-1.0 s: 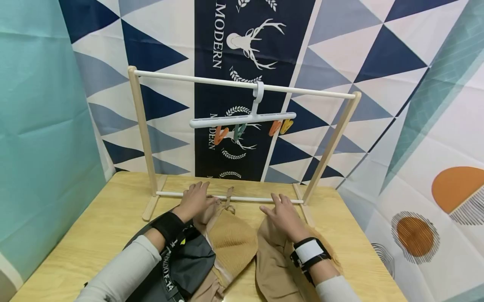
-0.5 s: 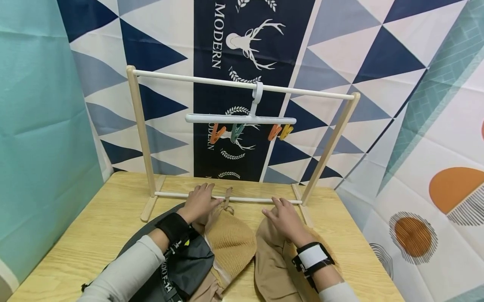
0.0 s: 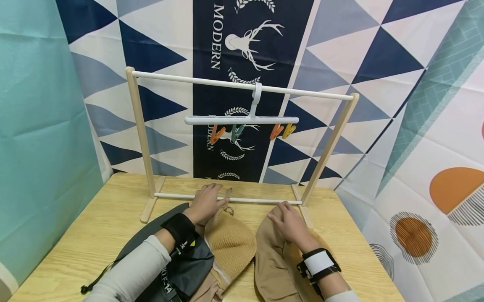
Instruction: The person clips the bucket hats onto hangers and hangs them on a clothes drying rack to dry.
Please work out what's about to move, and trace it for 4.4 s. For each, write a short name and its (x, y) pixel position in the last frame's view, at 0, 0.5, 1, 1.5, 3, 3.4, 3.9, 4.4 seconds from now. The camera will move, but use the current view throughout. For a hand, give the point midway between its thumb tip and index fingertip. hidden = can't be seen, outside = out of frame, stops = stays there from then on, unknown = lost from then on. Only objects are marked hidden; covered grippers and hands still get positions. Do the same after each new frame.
tan straw bucket hat with fabric brim: (287, 267) (287, 267) (287, 267) (287, 267) (287, 267) (291, 260) (290, 254) (289, 252)
left hand: (234, 192) (244, 196) (255, 201) (267, 206) (290, 232) (296, 248) (296, 254) (295, 254)
right hand: (282, 209) (289, 212) (295, 217) (311, 229) (315, 250) (309, 255) (307, 265) (306, 265)

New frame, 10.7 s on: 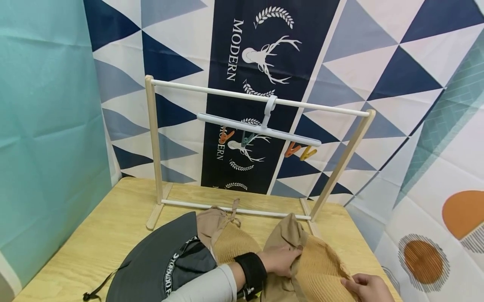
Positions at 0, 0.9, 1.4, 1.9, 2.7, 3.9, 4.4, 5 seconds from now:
tan straw bucket hat with fabric brim: (307, 270) (306, 266) (306, 265) (303, 262) (303, 259) (303, 255) (303, 252) (301, 249)
left hand: (307, 264) (307, 246) (303, 237) (302, 232) (300, 224) (296, 218) (294, 207) (294, 199)
right hand: (351, 284) (349, 269) (340, 254) (335, 245) (331, 240) (322, 224) (321, 219) (319, 217)

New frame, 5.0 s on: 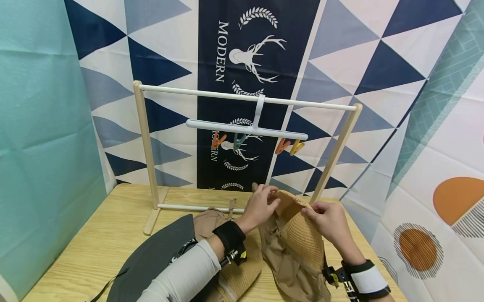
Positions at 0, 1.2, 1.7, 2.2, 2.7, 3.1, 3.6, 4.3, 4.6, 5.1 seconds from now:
tan straw bucket hat with fabric brim: (296, 244) (292, 241) (291, 237) (291, 235) (291, 233) (287, 230) (284, 224) (282, 221) (283, 219) (281, 217)
left hand: (288, 195) (293, 193) (290, 192) (290, 190) (290, 189) (287, 186) (284, 182) (284, 179) stops
right hand: (312, 212) (306, 209) (305, 206) (306, 202) (308, 198) (304, 194) (300, 189) (300, 180) (303, 175) (306, 171)

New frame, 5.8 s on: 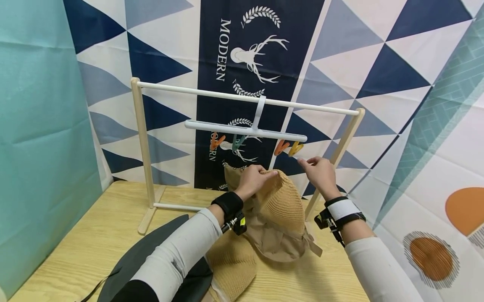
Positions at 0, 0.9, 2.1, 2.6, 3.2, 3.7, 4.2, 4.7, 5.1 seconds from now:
tan straw bucket hat with fabric brim: (277, 215) (275, 213) (266, 212) (269, 212) (272, 211) (273, 211) (276, 212) (277, 213) (279, 214)
light blue hanger with colored clips: (253, 132) (253, 132) (250, 132) (250, 131) (251, 133) (250, 133) (246, 131) (242, 131) (241, 130)
right hand: (312, 161) (312, 149) (302, 143) (303, 148) (305, 153) (301, 154) (295, 158) stops

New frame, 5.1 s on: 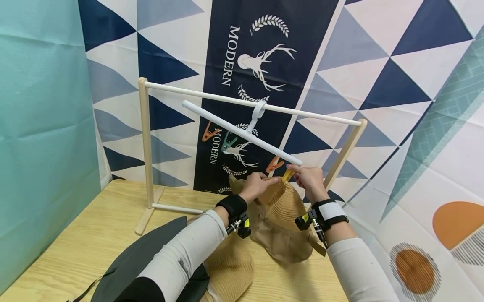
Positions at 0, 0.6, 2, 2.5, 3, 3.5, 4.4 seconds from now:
left hand: (282, 182) (278, 181) (273, 185) (273, 186) (268, 187) (263, 189) (258, 195)
right hand: (297, 167) (296, 169) (299, 172) (300, 172) (299, 175) (298, 179) (297, 190)

